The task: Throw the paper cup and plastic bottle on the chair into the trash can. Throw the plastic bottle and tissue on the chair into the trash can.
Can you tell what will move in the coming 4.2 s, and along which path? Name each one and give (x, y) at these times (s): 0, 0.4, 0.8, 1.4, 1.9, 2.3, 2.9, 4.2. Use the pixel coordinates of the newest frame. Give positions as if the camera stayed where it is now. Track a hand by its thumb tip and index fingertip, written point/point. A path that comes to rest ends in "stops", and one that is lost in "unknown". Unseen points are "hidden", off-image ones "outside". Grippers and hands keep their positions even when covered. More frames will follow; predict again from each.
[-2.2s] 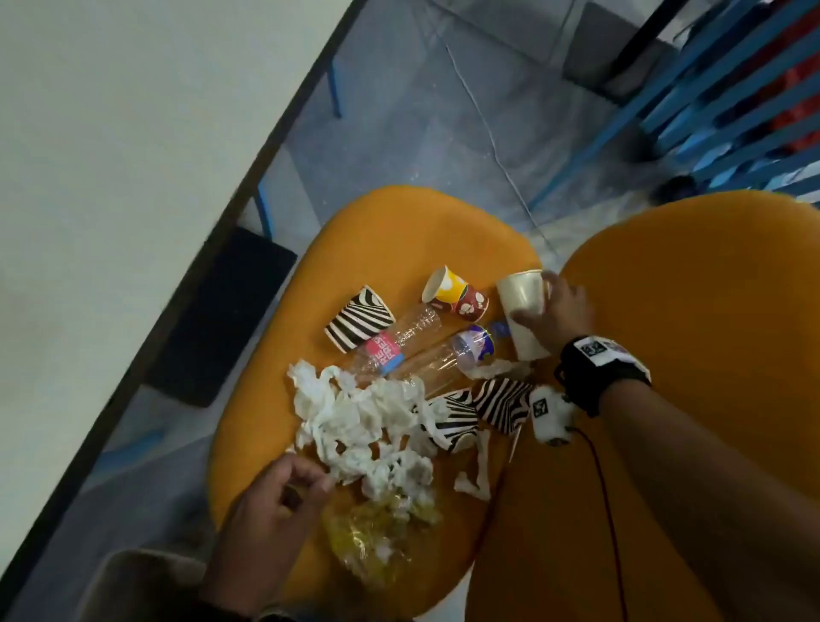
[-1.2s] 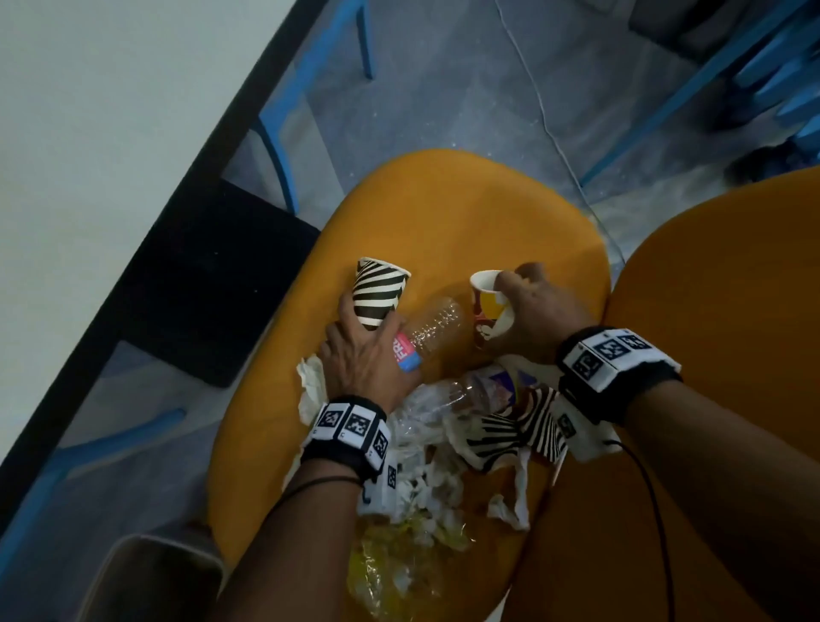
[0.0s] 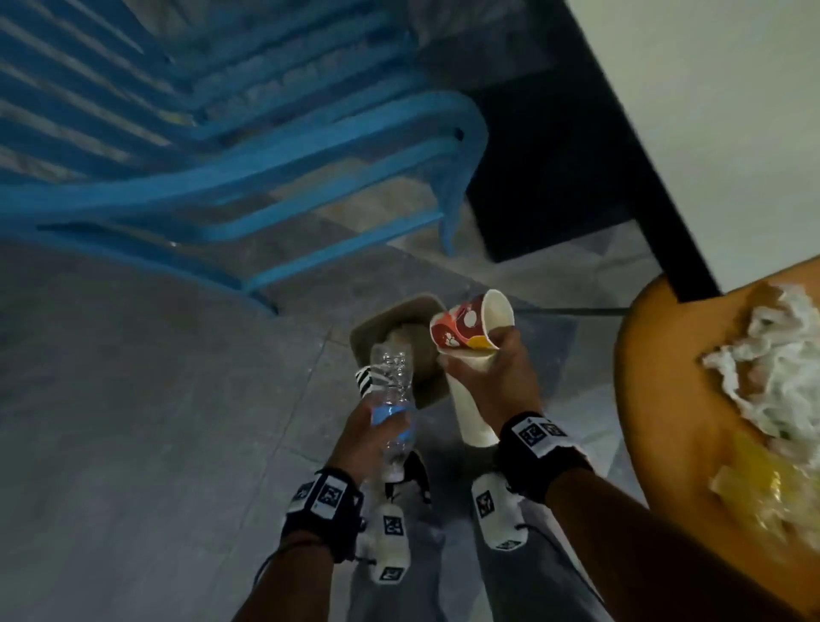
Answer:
white paper cup: (474, 403) (428, 342) (462, 333) (462, 333) (462, 333) (462, 333) hidden hidden
red and yellow paper cup: (470, 322) (437, 294) (421, 341) (421, 341) hidden hidden hidden hidden
zebra-striped paper cup: (370, 380) (368, 362) hidden hidden hidden hidden hidden hidden
clear bottle with pink and blue label: (392, 398) (384, 355) (392, 357) (392, 357) hidden hidden hidden hidden
large wad of white tissue: (775, 365) (775, 365) (775, 365) (775, 365) (775, 365) (812, 384) (797, 377) (800, 398)
small beige trash can: (404, 349) (404, 349) (408, 356) (450, 341) (449, 330) stops
left hand: (407, 417)/(407, 404) (410, 360)/(413, 364) (382, 380)/(359, 366) (420, 368)/(385, 343) (681, 415)/(690, 406) outside outside (819, 456)/(817, 365)
right hand: (436, 361)/(474, 334) (402, 333)/(439, 314) (447, 364)/(451, 362) (528, 426)/(531, 427) outside outside outside outside

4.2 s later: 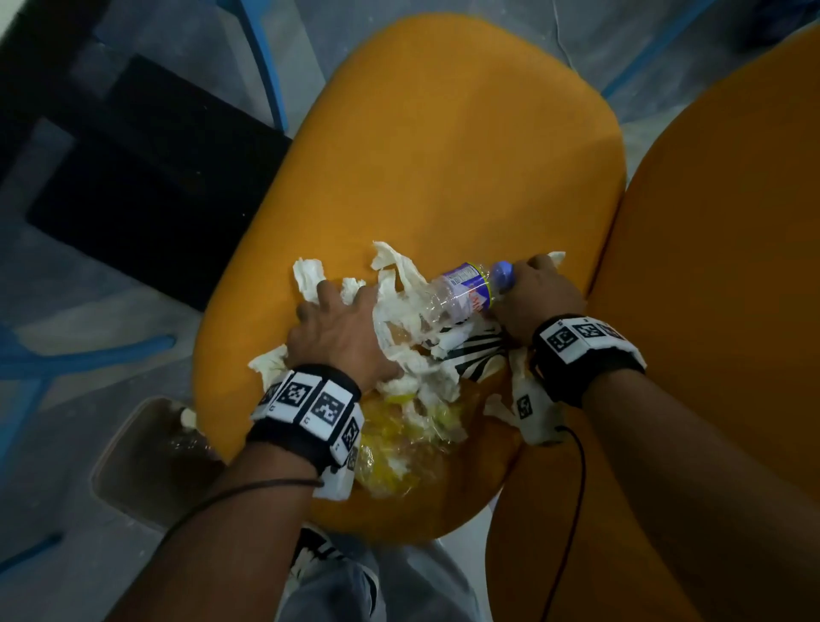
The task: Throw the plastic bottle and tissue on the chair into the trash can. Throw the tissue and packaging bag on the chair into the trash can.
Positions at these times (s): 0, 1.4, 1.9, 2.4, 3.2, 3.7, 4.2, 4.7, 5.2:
clear bottle with blue cap and purple label: (448, 298) (92, 490) outside (95, 447) (157, 459) (150, 469) stops
zebra-striped paper cup: hidden outside (46, 614) (118, 516) hidden hidden hidden hidden hidden
zebra-striped paper cup: (471, 351) (471, 351) (471, 351) (471, 351) (471, 351) (471, 351) (471, 351) (450, 336) (527, 313)
large wad of white tissue: (391, 321) (157, 591) (111, 541) (148, 471) (182, 437) (194, 442) stops
torn white tissue strips: (420, 378) (420, 378) (420, 378) (420, 378) (420, 378) (420, 378) (420, 378) (408, 299) (446, 315)
left hand: (406, 377)/(371, 294) outside/(43, 552) (54, 581)/(5, 574) (134, 497)/(100, 494) (149, 504)/(125, 478) (101, 565)/(110, 551) (261, 498)/(258, 477) (404, 342)/(391, 273) (417, 316)/(411, 291)
right hand: (489, 306)/(510, 282) (194, 508)/(177, 517) (132, 494)/(120, 509) (144, 470)/(164, 458) (167, 506)/(175, 486) (147, 592)/(140, 590) (342, 426)/(351, 416) (430, 368)/(442, 315) (512, 330)/(514, 296)

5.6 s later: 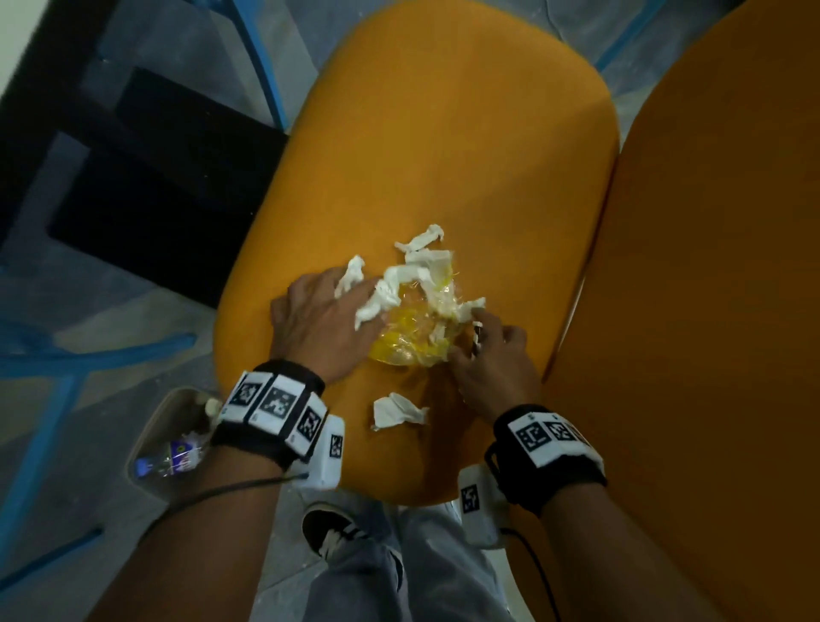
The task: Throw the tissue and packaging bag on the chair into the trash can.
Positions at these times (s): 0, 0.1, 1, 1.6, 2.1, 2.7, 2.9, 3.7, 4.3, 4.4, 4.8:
zebra-striped paper cup: (477, 336) (473, 331) (461, 317) (503, 327) (503, 350) (484, 333) (446, 345) (208, 546) (211, 484) (213, 483) (226, 477)
torn white tissue strips: (423, 267) (423, 267) (427, 255) (506, 288) (483, 284) (446, 258) (389, 256) (150, 513) (167, 447) (168, 436) (179, 445)
yellow clear packaging bag: (414, 327) (417, 334) (375, 339) (428, 373) (475, 344) (365, 327) (304, 335) (92, 578) (149, 490) (157, 485) (150, 500)
left hand: (388, 313)/(377, 277) (428, 362)/(394, 297) (370, 356)/(348, 313) (423, 397)/(418, 359) (455, 339)/(466, 321) (388, 341)/(366, 317) (330, 349)/(311, 316) (145, 566)/(139, 540) (197, 462)/(174, 451) (207, 454)/(179, 453) (213, 474)/(167, 469)
right hand: (451, 346)/(475, 310) (441, 347)/(478, 291) (433, 259)/(442, 250) (494, 308)/(530, 296) (478, 300)/(484, 246) (454, 287)/(464, 275) (401, 298)/(415, 278) (164, 528)/(191, 504) (185, 463)/(197, 447) (187, 460)/(193, 444) (178, 455)/(182, 436)

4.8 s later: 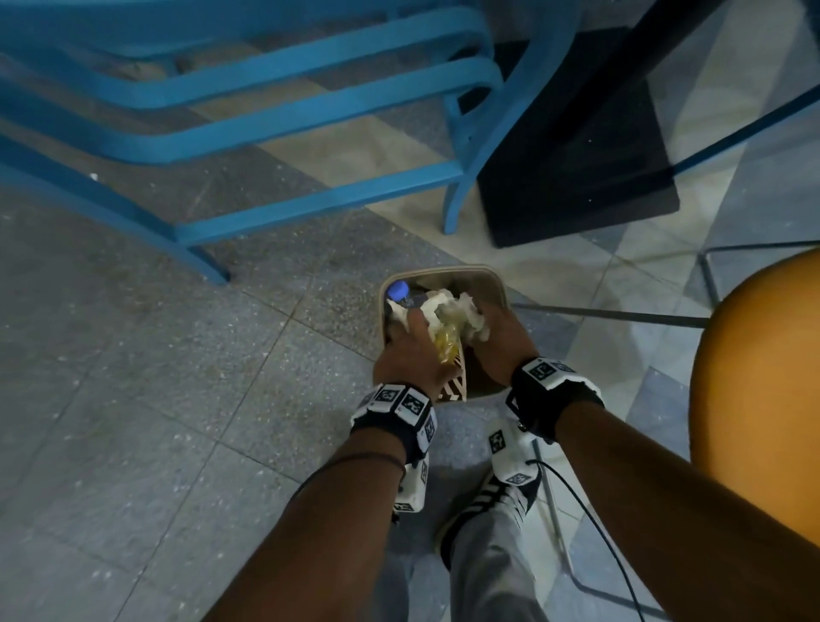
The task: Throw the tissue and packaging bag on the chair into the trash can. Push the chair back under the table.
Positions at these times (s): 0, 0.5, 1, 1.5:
torn white tissue strips: (464, 315) (393, 263) stops
yellow clear packaging bag: (445, 341) (444, 347) (409, 282) (409, 282)
small beige trash can: (446, 331) (446, 331) (383, 286) (384, 281)
left hand: (460, 369)/(419, 318) (415, 361)/(419, 351) (402, 321)/(397, 308) (401, 309)/(392, 285)
right hand: (465, 324)/(465, 309) (490, 362)/(515, 351) (448, 326)/(448, 312) (477, 345)/(473, 339)

